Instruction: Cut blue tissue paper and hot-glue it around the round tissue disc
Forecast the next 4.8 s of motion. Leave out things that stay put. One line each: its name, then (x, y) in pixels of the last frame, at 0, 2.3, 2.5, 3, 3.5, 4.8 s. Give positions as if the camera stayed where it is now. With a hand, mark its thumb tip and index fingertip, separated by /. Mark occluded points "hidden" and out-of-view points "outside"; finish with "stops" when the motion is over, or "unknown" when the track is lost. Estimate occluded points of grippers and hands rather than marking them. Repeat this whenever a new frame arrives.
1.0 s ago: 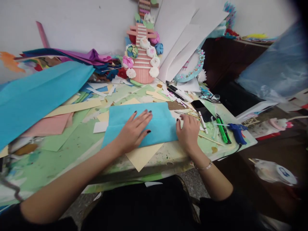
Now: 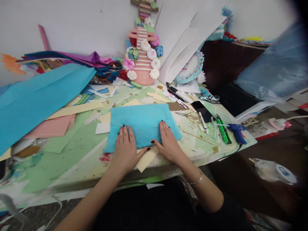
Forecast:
folded blue tissue paper: (142, 126) (143, 117) stops
blue hot glue gun: (237, 131) (228, 122) (185, 122) (168, 125) (170, 127) (196, 125)
left hand: (147, 145)/(130, 127) (147, 127)/(148, 132) (148, 128)/(149, 131) (146, 129)/(148, 132) (148, 129)/(147, 132) (155, 122)/(156, 121)
right hand: (152, 139)/(160, 123) (221, 127)/(211, 127) (181, 128)/(178, 133) (166, 129)/(168, 135) (167, 132)/(166, 133) (191, 128)/(187, 132)

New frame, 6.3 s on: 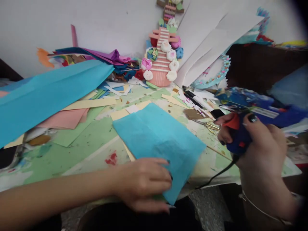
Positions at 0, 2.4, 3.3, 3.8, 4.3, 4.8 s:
blue hot glue gun: (255, 116) (152, 115) (146, 112) (145, 114) (156, 102) (160, 98)
left hand: (169, 194)/(167, 189) (122, 130)/(124, 132) (122, 130)/(124, 132) (121, 130)/(124, 132) (127, 117)/(126, 117) (145, 161)/(147, 124)
right hand: (241, 116)/(235, 121) (153, 123)/(166, 124) (147, 122)/(154, 125) (147, 124)/(152, 128) (158, 110)/(160, 116) (161, 106)/(163, 113)

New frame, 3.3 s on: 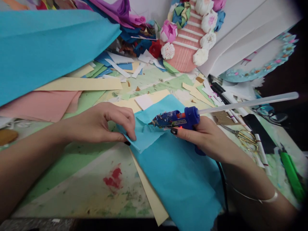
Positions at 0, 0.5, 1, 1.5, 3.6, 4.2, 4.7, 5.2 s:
folded blue tissue paper: (177, 159) (177, 159) (175, 157) (176, 156) (160, 131) (160, 130) (159, 127) (158, 126)
blue hot glue gun: (180, 120) (178, 123) (203, 105) (216, 101) outside outside stops
left hand: (133, 140)/(135, 142) (131, 138)/(135, 142) (140, 115)/(137, 115) (164, 192)/(172, 133) (144, 84)/(140, 71) (136, 200)/(167, 184) (130, 188)/(156, 188) (136, 184)/(160, 186)
right hand: (173, 131)/(183, 136) (173, 135)/(178, 139) (194, 114)/(195, 123) (206, 110)/(206, 123) outside (288, 185)/(284, 169) (217, 161)/(203, 154) (212, 182)/(203, 175)

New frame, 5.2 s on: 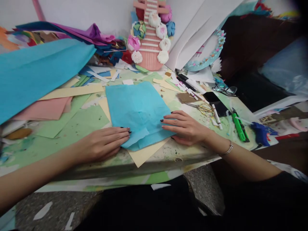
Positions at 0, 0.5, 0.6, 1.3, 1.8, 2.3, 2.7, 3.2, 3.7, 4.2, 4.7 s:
folded blue tissue paper: (138, 113) (139, 113) (139, 113) (138, 111) (136, 108) (132, 65) (130, 39) (133, 37) (133, 40) (136, 55) (141, 72)
left hand: (120, 146)/(133, 139) (118, 141)/(129, 131) (122, 153)/(132, 133) (129, 145)/(136, 143) (120, 124)/(126, 122) (79, 16)/(86, 16) unknown
right hand: (174, 137)/(162, 130) (175, 125)/(164, 121) (173, 123)/(165, 121) (176, 115)/(166, 109) (171, 135)/(161, 110) (170, 78)/(167, 73) outside/(183, 8) outside outside outside/(185, 4) (202, 9)/(182, 41)

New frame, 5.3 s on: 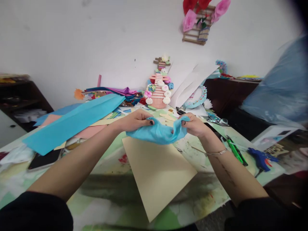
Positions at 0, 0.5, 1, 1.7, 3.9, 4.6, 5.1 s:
folded blue tissue paper: (158, 132) (164, 148) (165, 155) (162, 147) (165, 149) (160, 151) (162, 149)
blue hot glue gun: (260, 158) (260, 158) (260, 158) (260, 158) hidden (178, 140) (166, 150)
left hand: (158, 124)/(147, 129) (166, 160)/(163, 163) (159, 193)/(170, 189) (157, 166)/(157, 168) (147, 171)/(157, 167) (145, 166)/(152, 162) (146, 167)/(149, 165)
right hand: (182, 123)/(178, 127) (189, 168)/(178, 155) (179, 185)/(166, 181) (178, 172)/(167, 169) unknown

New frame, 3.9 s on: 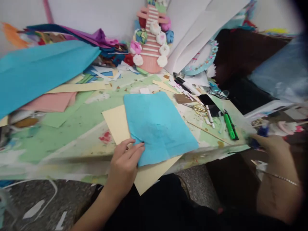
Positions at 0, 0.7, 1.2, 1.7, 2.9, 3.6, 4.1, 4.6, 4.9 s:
folded blue tissue paper: (156, 127) (150, 129) (153, 126) (152, 124) (153, 125) (155, 126) (155, 127) (153, 126) (154, 123)
blue hot glue gun: hidden (171, 116) (156, 126) (150, 140) (162, 156) (196, 122) (204, 115) (198, 119) (198, 119)
left hand: (133, 152)/(146, 147) (131, 147)/(140, 141) (133, 147)/(137, 144) (137, 151)/(142, 146) (137, 155)/(141, 151) (136, 154)/(143, 151) (137, 157)/(144, 154) (139, 156)/(145, 152) (138, 153)/(143, 147)

